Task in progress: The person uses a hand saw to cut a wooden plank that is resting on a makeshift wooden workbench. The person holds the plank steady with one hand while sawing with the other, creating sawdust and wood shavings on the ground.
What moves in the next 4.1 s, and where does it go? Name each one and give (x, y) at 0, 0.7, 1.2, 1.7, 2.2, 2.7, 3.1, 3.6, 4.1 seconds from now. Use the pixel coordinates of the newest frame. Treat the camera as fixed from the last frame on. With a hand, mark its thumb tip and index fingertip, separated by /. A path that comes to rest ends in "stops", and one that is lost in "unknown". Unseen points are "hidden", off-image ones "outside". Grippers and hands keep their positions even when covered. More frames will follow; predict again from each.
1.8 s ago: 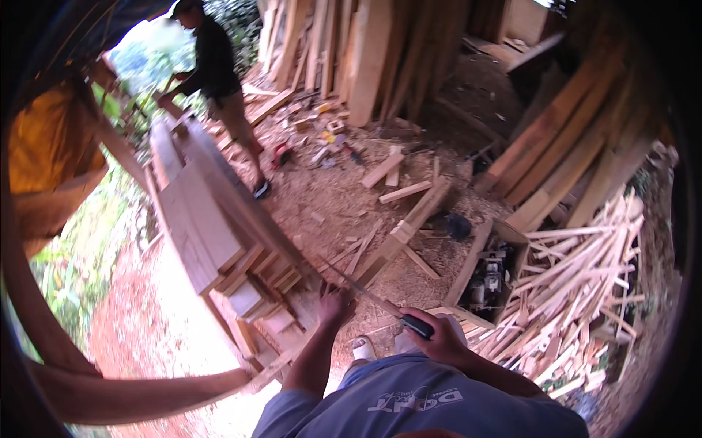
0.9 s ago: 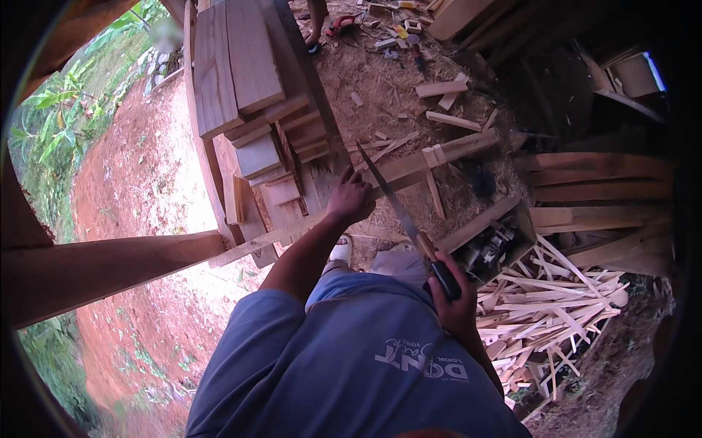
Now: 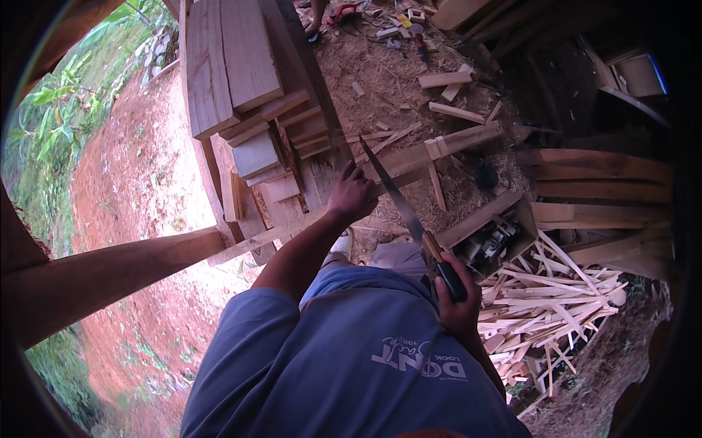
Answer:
hand saw with black handle: (414, 223) (380, 168) (390, 187) (413, 245) (385, 171) (400, 204) (409, 229) (407, 221) (383, 152)
right hand: (440, 278)/(447, 254) (399, 208)/(403, 186) (406, 237)/(413, 215) (426, 306)/(438, 283) (406, 223)/(414, 201) (420, 269)/(431, 250) (430, 297)/(438, 275) (428, 285)/(436, 262) (400, 196)/(404, 177)

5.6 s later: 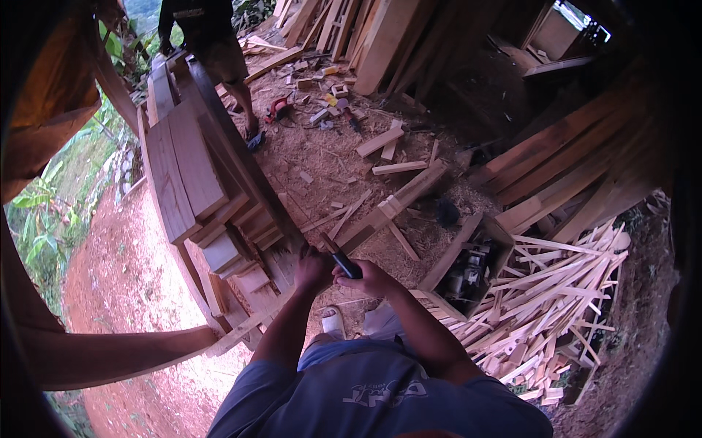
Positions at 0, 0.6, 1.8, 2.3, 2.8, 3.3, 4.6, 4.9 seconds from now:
hand saw with black handle: (328, 242) (314, 239) (313, 224) (331, 254) (369, 291) (381, 295) (382, 283) (376, 282)
left hand: (333, 270)/(329, 266) (327, 263)/(320, 259) (312, 260)/(305, 247) (314, 257)/(303, 255) (324, 263)/(311, 258) (337, 269)/(328, 265) stops
right hand: (338, 283)/(337, 276) (326, 266)/(336, 270) (320, 257)/(323, 257) (344, 292)/(348, 288) (393, 345)/(396, 341) (418, 343)/(426, 347) (417, 320)/(428, 309) (414, 316)/(422, 289)

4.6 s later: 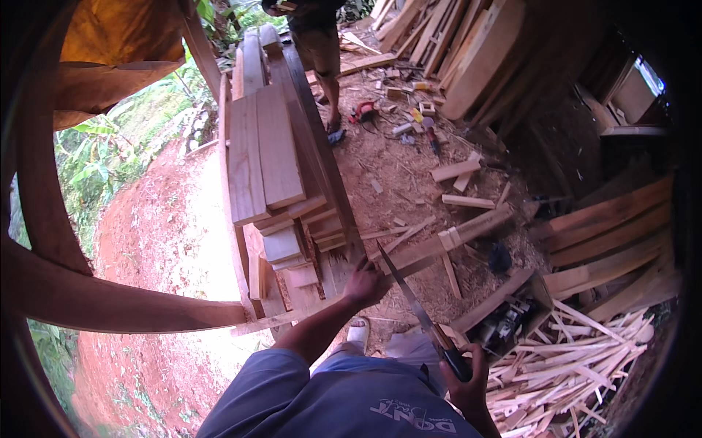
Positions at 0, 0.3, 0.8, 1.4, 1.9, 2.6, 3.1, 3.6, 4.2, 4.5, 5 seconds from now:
hand saw with black handle: (424, 318) (418, 313) (419, 313) (420, 309) (418, 312) (391, 280) (390, 268) (389, 269) (388, 265) stops
left hand: (389, 286)/(382, 278) (385, 285)/(379, 279) (386, 288)/(382, 283) (384, 290)/(381, 289) (382, 293)/(378, 292) (378, 291)/(374, 288) (379, 287)/(374, 286) stops
right hand: (445, 362)/(458, 354) (443, 357)/(458, 332) (436, 355)/(447, 337) (430, 345)/(437, 334) (429, 346)/(432, 340) (412, 343)/(418, 333) (408, 319)/(410, 316) (404, 317)/(407, 319) stops

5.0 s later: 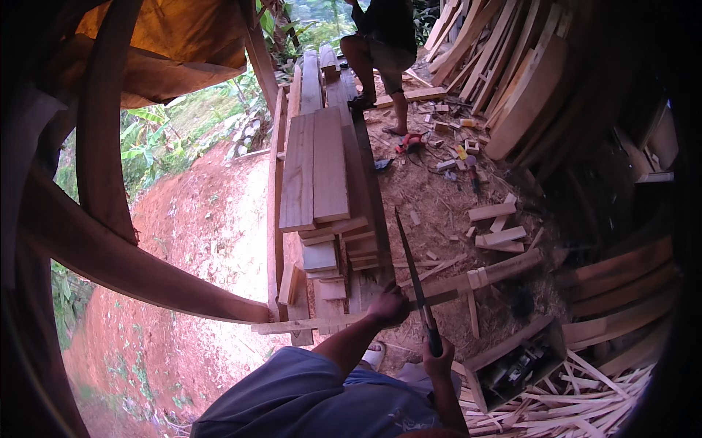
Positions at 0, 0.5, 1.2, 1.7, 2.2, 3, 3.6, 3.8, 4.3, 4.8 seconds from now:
hand saw with black handle: (418, 290) (419, 288) (421, 288) (422, 294) (429, 319) (443, 369) (422, 298) (417, 279) (437, 351) (439, 363)
right hand: (425, 340)/(427, 344) (426, 339)/(429, 344) (431, 337)/(432, 344) (434, 344)/(436, 349) (438, 372)/(441, 373) (445, 429)/(450, 433) (433, 348)/(436, 352) (430, 320)/(431, 325) (443, 411)/(445, 415) (445, 427)/(448, 431)

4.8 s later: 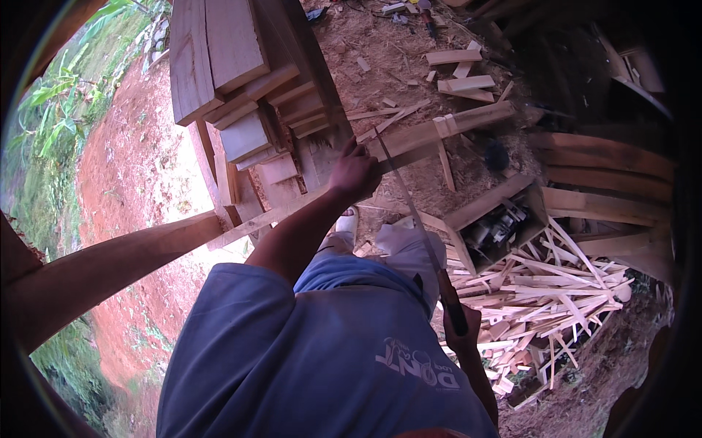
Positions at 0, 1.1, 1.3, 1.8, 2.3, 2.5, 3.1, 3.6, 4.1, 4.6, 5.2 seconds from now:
hand saw with black handle: (426, 235) (392, 159) (400, 184) (423, 242) (422, 225) (418, 210) (406, 176) (386, 140) stops
right hand: (445, 313)/(449, 317) (412, 221)/(416, 223) (418, 255)/(425, 245) (435, 315)/(438, 312) (444, 305)/(448, 299) (448, 295)/(450, 287) (438, 242)/(447, 234) (408, 196)/(415, 192) (411, 188)/(413, 195) (409, 189)/(413, 197) (402, 202)/(407, 199)

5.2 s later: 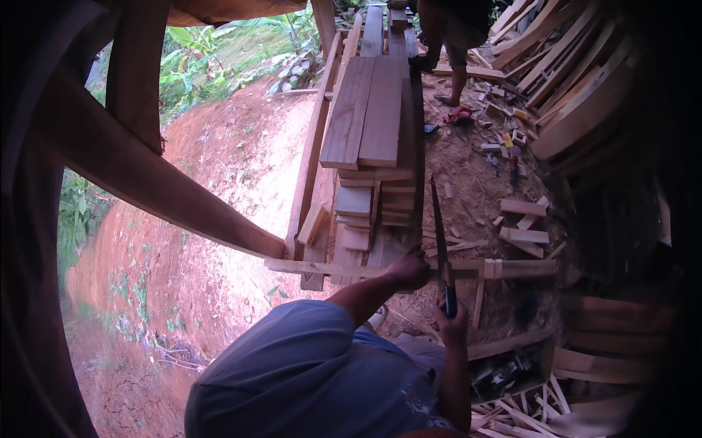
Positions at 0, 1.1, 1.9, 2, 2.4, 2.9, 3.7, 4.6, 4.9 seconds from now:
hand saw with black handle: (442, 253) (443, 255) (445, 267) (444, 279) (443, 335) (444, 258) (444, 338) (440, 255) (442, 261)
right hand: (435, 307)/(439, 307) (427, 304)/(440, 313) (443, 316)/(442, 327) (441, 329)/(440, 340) (433, 394)/(433, 403) (444, 303)/(444, 312) (435, 406)/(436, 412) (438, 298)/(438, 310) (435, 309)/(436, 319)

